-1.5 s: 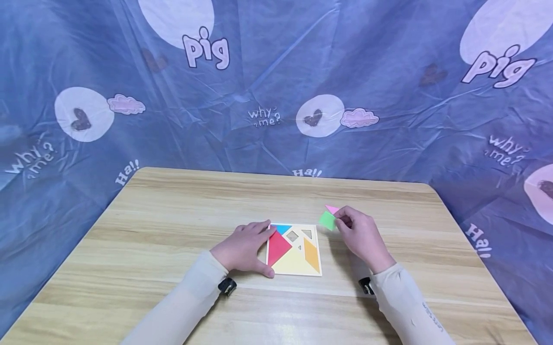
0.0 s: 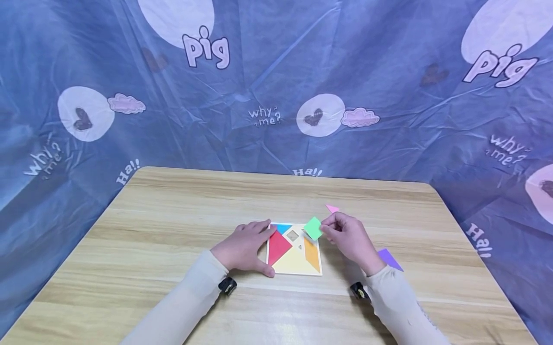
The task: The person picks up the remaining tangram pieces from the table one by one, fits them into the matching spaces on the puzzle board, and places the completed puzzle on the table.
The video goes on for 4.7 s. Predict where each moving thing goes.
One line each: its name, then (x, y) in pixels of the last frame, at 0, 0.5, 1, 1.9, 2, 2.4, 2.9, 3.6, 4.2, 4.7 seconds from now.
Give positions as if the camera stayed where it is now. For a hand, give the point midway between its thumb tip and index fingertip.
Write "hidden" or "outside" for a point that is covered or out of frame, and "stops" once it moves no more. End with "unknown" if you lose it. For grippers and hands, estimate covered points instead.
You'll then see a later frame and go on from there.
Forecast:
green square tangram piece: (314, 228) (311, 228) (297, 234) (290, 232) stops
right hand: (328, 230) (321, 230) (307, 235) (299, 230) (299, 231) (305, 234) (296, 247) (295, 247) (299, 251) (310, 243)

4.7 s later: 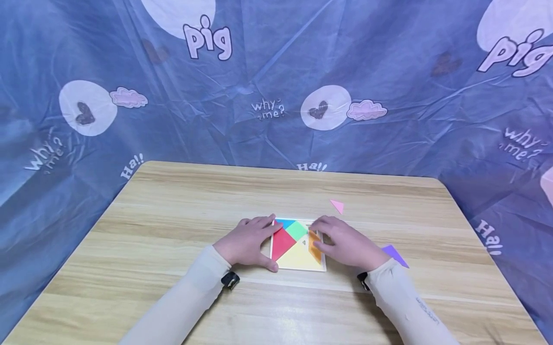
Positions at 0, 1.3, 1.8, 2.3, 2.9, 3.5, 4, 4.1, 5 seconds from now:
small pink triangle tangram piece: (339, 205) (339, 205) (339, 205) (337, 205) (338, 218) (342, 227) (341, 234) stops
right hand: (316, 242) (367, 235) (377, 244) (345, 228) (342, 234) (352, 238) stops

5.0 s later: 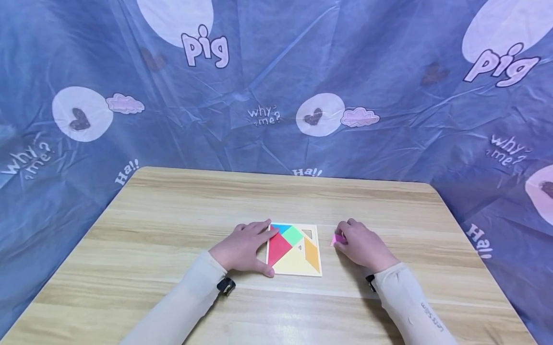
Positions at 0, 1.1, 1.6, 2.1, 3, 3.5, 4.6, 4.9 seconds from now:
small pink triangle tangram piece: (338, 239) (335, 242) (335, 241) (338, 239) (335, 233) (329, 228) (301, 245) (301, 246)
right hand: (344, 243) (341, 245) (344, 247) (344, 243) (343, 230) (340, 228) (308, 240) (307, 243)

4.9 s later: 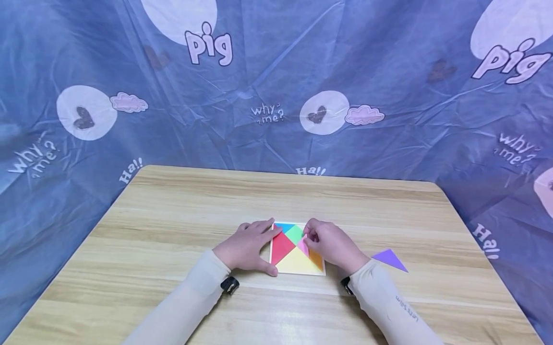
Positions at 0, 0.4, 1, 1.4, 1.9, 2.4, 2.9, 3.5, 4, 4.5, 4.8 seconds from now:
purple triangle tangram piece: (390, 259) (390, 259) (390, 259) (390, 259) (390, 259) (390, 259) (390, 260) (390, 261) (374, 246) (361, 232) (361, 233)
right hand: (311, 242) (311, 248) (311, 253) (313, 250) (322, 253) (314, 257) (333, 249) (371, 252) (357, 248) (360, 231) (370, 237)

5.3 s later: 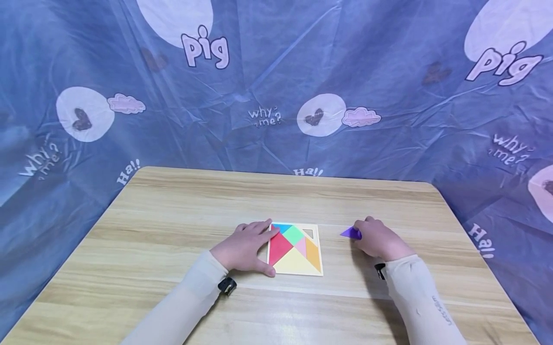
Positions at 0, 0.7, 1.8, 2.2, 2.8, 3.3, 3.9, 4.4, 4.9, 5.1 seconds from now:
purple triangle tangram piece: (353, 234) (344, 233) (335, 235) (336, 235) (341, 237) (339, 235) (326, 220) (312, 223) (314, 232) (311, 233)
right hand: (364, 240) (352, 234) (344, 237) (345, 238) (352, 236) (350, 231) (338, 222) (326, 223) (325, 230) (321, 231)

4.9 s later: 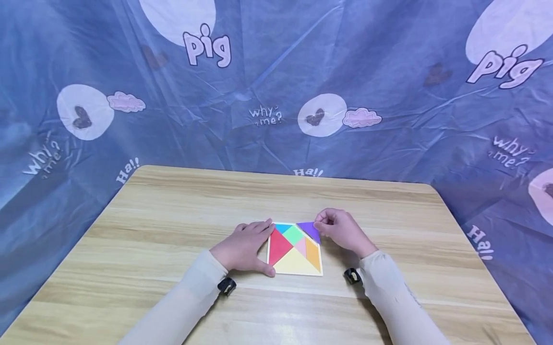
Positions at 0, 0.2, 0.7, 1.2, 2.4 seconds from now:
right hand: (322, 228) (318, 229) (318, 229) (318, 233) (318, 246)

